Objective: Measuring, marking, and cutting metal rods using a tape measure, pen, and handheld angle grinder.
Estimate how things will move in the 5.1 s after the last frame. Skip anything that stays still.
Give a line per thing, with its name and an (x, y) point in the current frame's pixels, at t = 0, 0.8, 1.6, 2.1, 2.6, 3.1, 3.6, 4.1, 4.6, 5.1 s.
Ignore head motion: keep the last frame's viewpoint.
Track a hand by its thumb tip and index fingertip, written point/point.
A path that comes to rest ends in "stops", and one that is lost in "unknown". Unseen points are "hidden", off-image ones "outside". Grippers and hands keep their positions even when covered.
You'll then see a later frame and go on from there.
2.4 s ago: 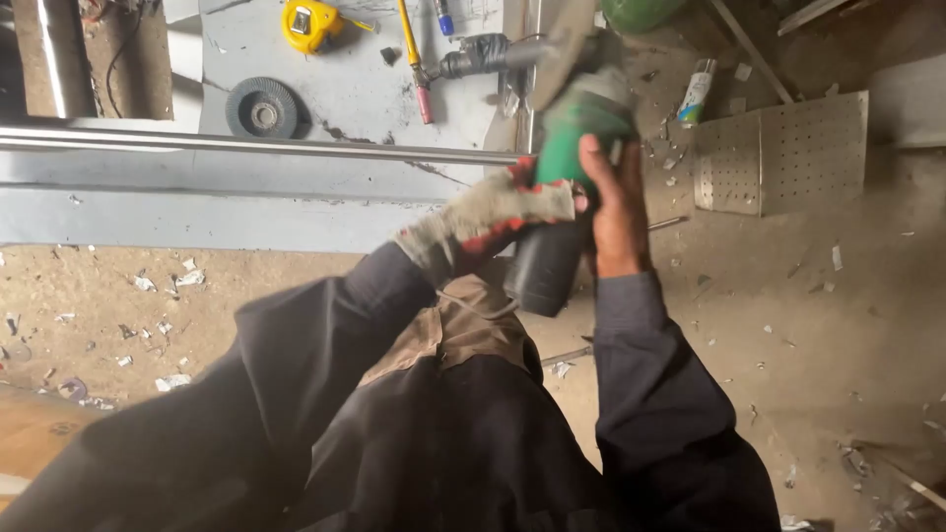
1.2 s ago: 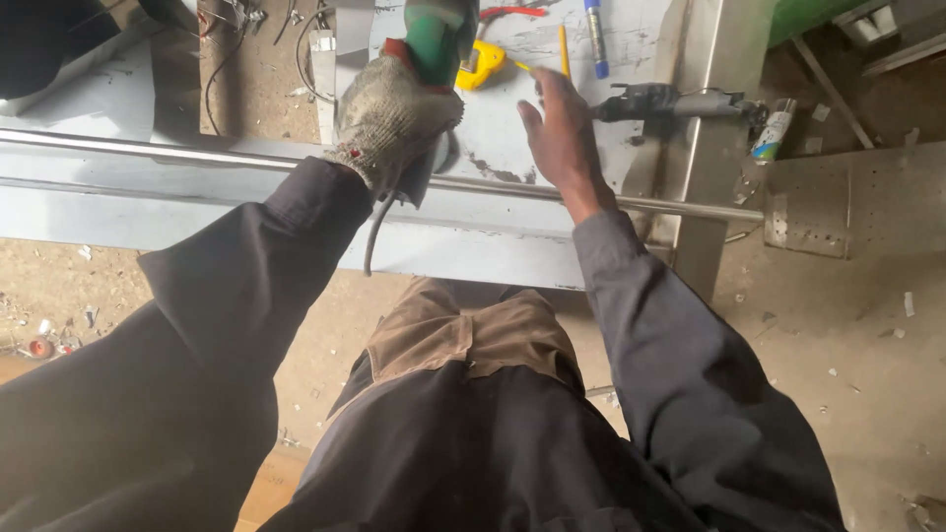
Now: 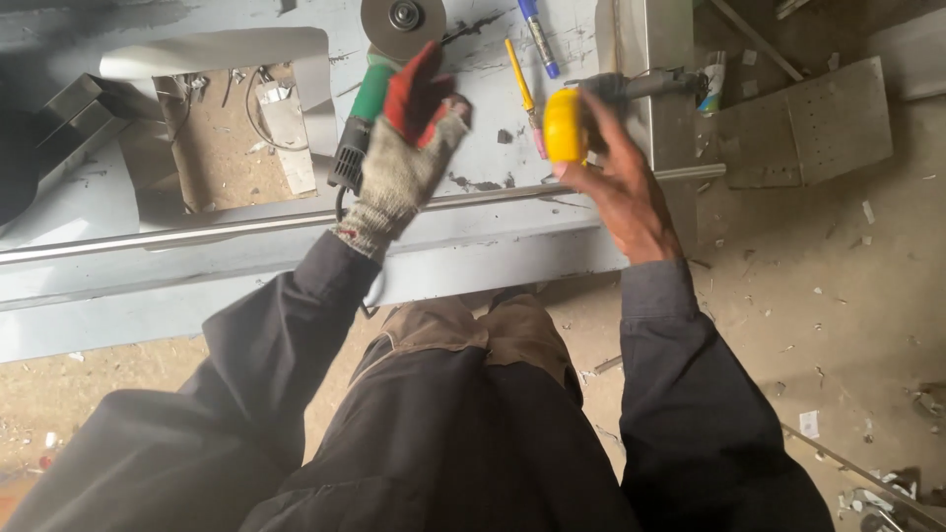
yellow tape measure: (563, 127) (513, 240) (455, 130) (503, 162) (509, 183) (539, 204) (514, 246) (434, 300) (389, 282) (381, 269)
blue-capped marker pen: (538, 35) (538, 35) (534, 61) (549, 163) (607, 154) (627, 166) (651, 194) (652, 237) (658, 226) (670, 217)
left hand: (460, 111)/(432, 46) (546, 200)/(561, 216) (469, 47)/(495, 18) (533, 71)/(516, 72) (497, 127)/(544, 99) (521, 150)/(543, 106) (537, 160)/(535, 141) (503, 264)/(499, 263) (453, 250)/(445, 255) (447, 231)/(436, 246)
right hand: (555, 168)/(578, 88) (572, 127)/(575, 116) (538, 101)/(543, 123) (539, 198)/(565, 204) (578, 149)/(577, 130) (592, 152)/(607, 130) (678, 171)/(657, 177) (652, 214)/(667, 212) (679, 196)/(687, 208) (687, 192)/(699, 205)

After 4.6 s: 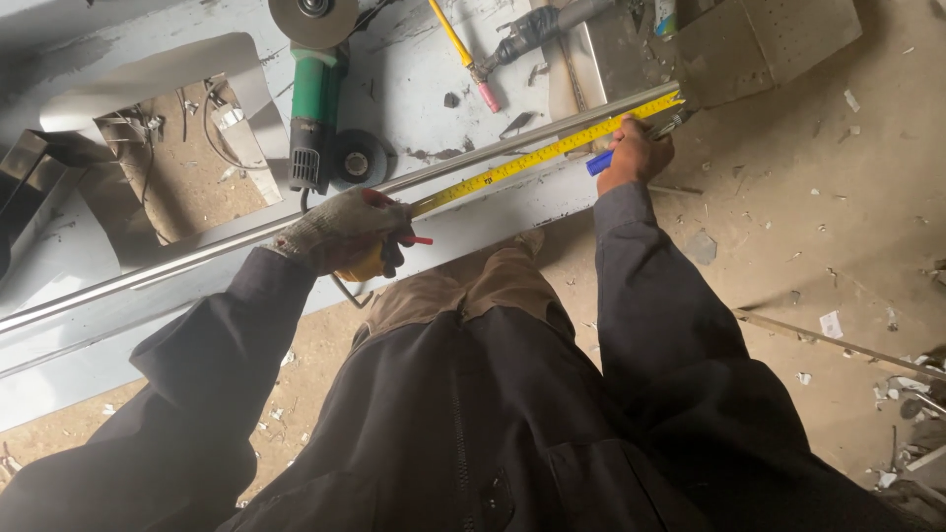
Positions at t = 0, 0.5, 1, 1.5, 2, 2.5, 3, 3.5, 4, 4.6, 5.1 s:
yellow tape measure: (364, 263) (349, 252) (347, 247) (347, 242) (344, 244) (342, 244) (342, 242) (330, 235) (305, 229) (324, 211) (400, 139)
blue-capped marker pen: (621, 152) (631, 140) (626, 138) (617, 97) (520, 107) (520, 104) (519, 103) (584, 107) (569, 84) (538, 53) (505, 101)
left hand: (416, 217)/(412, 224) (405, 198)/(399, 217) (385, 193)/(375, 190) (383, 182)/(361, 185) (386, 183)/(365, 186) (385, 180)/(363, 187) (384, 183)/(360, 190) (357, 164)/(392, 195) (364, 175)/(368, 196) (360, 188)/(378, 168) (391, 53)/(379, 79)
right hand: (636, 117)/(647, 128) (643, 111)/(658, 122) (632, 108)/(644, 114) (620, 91)/(622, 52) (485, 123)/(488, 126) (486, 124)/(489, 127) (483, 123)/(490, 128) (567, 90)/(570, 83) (557, 64)/(555, 62) (523, 20)/(521, 6) (481, 79)/(478, 74)

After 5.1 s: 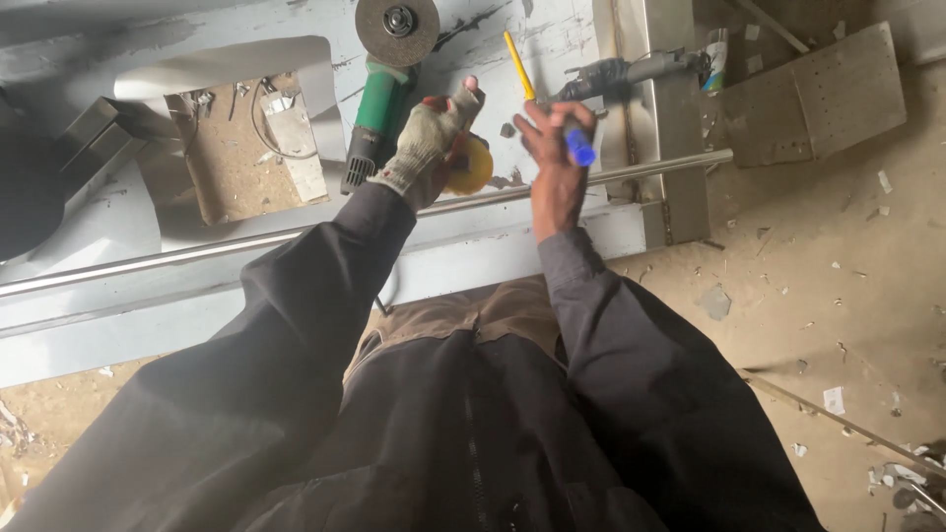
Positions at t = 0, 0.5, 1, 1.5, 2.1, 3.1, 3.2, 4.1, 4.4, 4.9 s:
green angle grinder: (381, 98) (381, 98) (381, 98) (381, 98) (381, 98) (372, 84) (386, 71) (832, 195) (838, 175) (873, 156)
yellow tape measure: (469, 164) (447, 58) stops
blue-capped marker pen: (576, 142) (554, 131) (537, 90) (587, 34) (511, 55) (556, 37) (556, 37) (556, 37) (556, 37) hidden
left hand: (469, 77)/(449, 98) (515, 93)/(522, 15) (521, 26)/(529, 28) (444, 33)/(483, 15) outside (386, 123)/(371, 106) (398, 108)/(385, 104) (766, 281)/(778, 214) (806, 272)/(799, 196) (834, 264)/(824, 180)
right hand: (560, 120)/(553, 112) (525, 135)/(517, 139) (518, 99)/(531, 110) (629, 26)/(603, 13) (523, 76)/(520, 53) (502, 118)/(490, 114) (500, 116)/(491, 110) (864, 168)/(848, 159) (877, 149)/(840, 152) (925, 130)/(884, 128)

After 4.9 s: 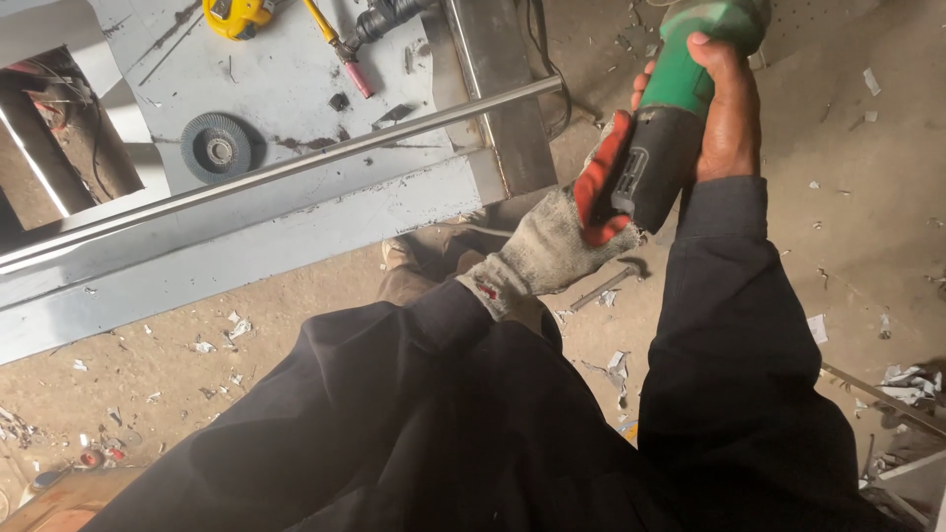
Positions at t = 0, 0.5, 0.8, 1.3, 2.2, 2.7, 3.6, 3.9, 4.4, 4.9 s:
green angle grinder: (683, 81) (699, 140) (719, 174) (705, 195) (649, 175) (647, 169) (642, 169) (643, 168) (641, 164) (631, 165)
long steel rod: (281, 170) (281, 170) (301, 158) (411, 132) (422, 136) (420, 138) (418, 141) stops
left hand: (636, 222)/(620, 120) (383, 203)/(351, 118) (294, 186)/(284, 183) (464, 125)/(471, 98) stops
right hand: (695, 44)/(669, 46) (694, 109)/(692, 83) (718, 160)/(691, 135) (682, 192)/(694, 144) (628, 168)/(644, 109) (625, 161)/(665, 106) (620, 159)/(642, 107) (620, 159)/(671, 97) (614, 161)/(691, 96) (608, 160)/(639, 111)

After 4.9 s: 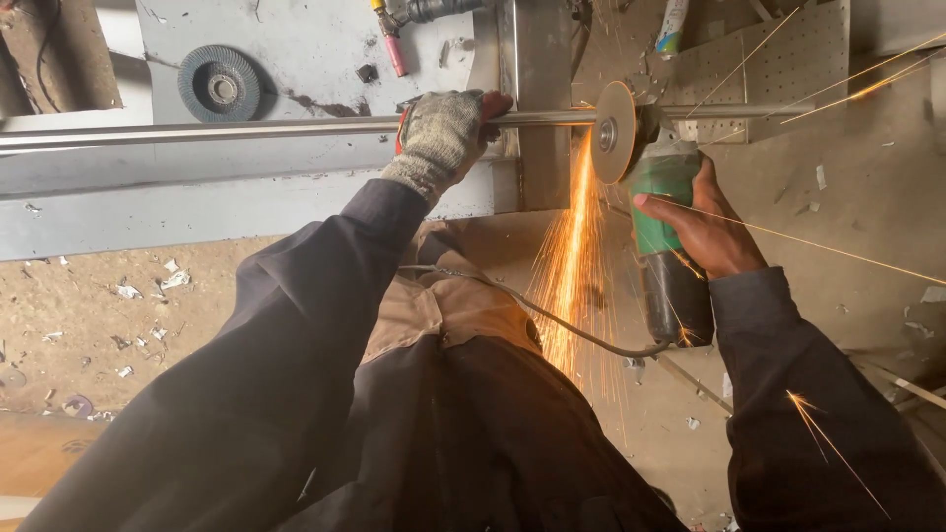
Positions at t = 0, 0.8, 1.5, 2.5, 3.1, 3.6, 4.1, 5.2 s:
green angle grinder: (665, 204) (662, 224) (659, 220) (649, 216) (677, 224) (661, 230) (658, 223) (653, 208)
long steel rod: (414, 123) (412, 121) (410, 122) (408, 124) (413, 126) (415, 128) (414, 129) (266, 140)
left hand: (492, 126)/(510, 100) (485, 127)/(510, 109) (485, 130)/(505, 116) (487, 118)/(499, 122) (488, 127)/(477, 128) (482, 132)/(488, 122) (482, 130)/(488, 121) (539, 123)/(536, 70)
right hand: (642, 194)/(672, 154) (642, 219)/(666, 172) (638, 211)/(662, 165) (631, 210)/(655, 168) (660, 215)/(679, 165) (642, 226)/(662, 177) (640, 218)/(659, 178) (635, 197)/(653, 167)

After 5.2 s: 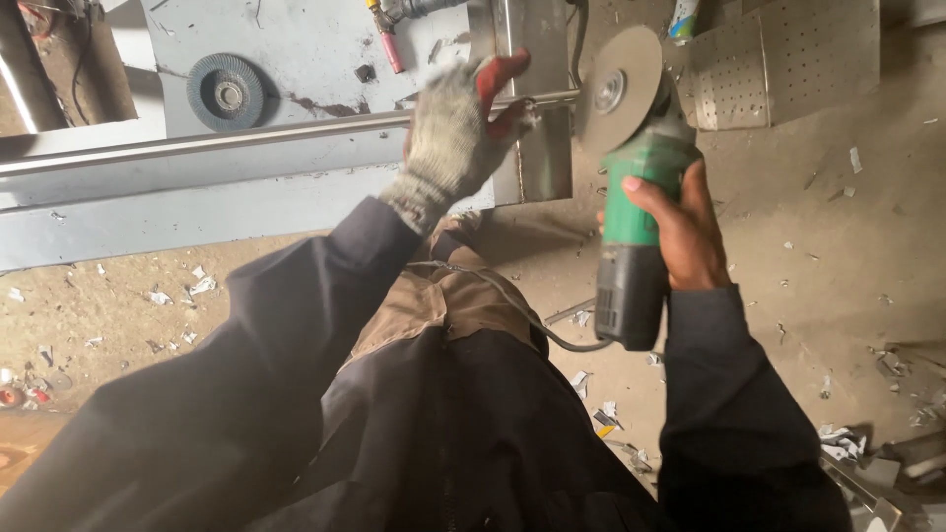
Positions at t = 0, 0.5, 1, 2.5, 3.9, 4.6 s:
green angle grinder: (640, 192) (405, 60) (235, 97) (82, 5) outside outside
yellow tape measure: hidden hidden hidden outside (255, 134) (218, 116)
left hand: (528, 114)/(522, 60) (450, 81)/(438, 71) (312, 118)/(302, 108) (148, 44)/(105, 32) (212, 71)/(247, 72) outside
right hand: (625, 184)/(647, 152) (463, 205)/(491, 119) (349, 222)/(352, 155) (313, 15)/outside unknown

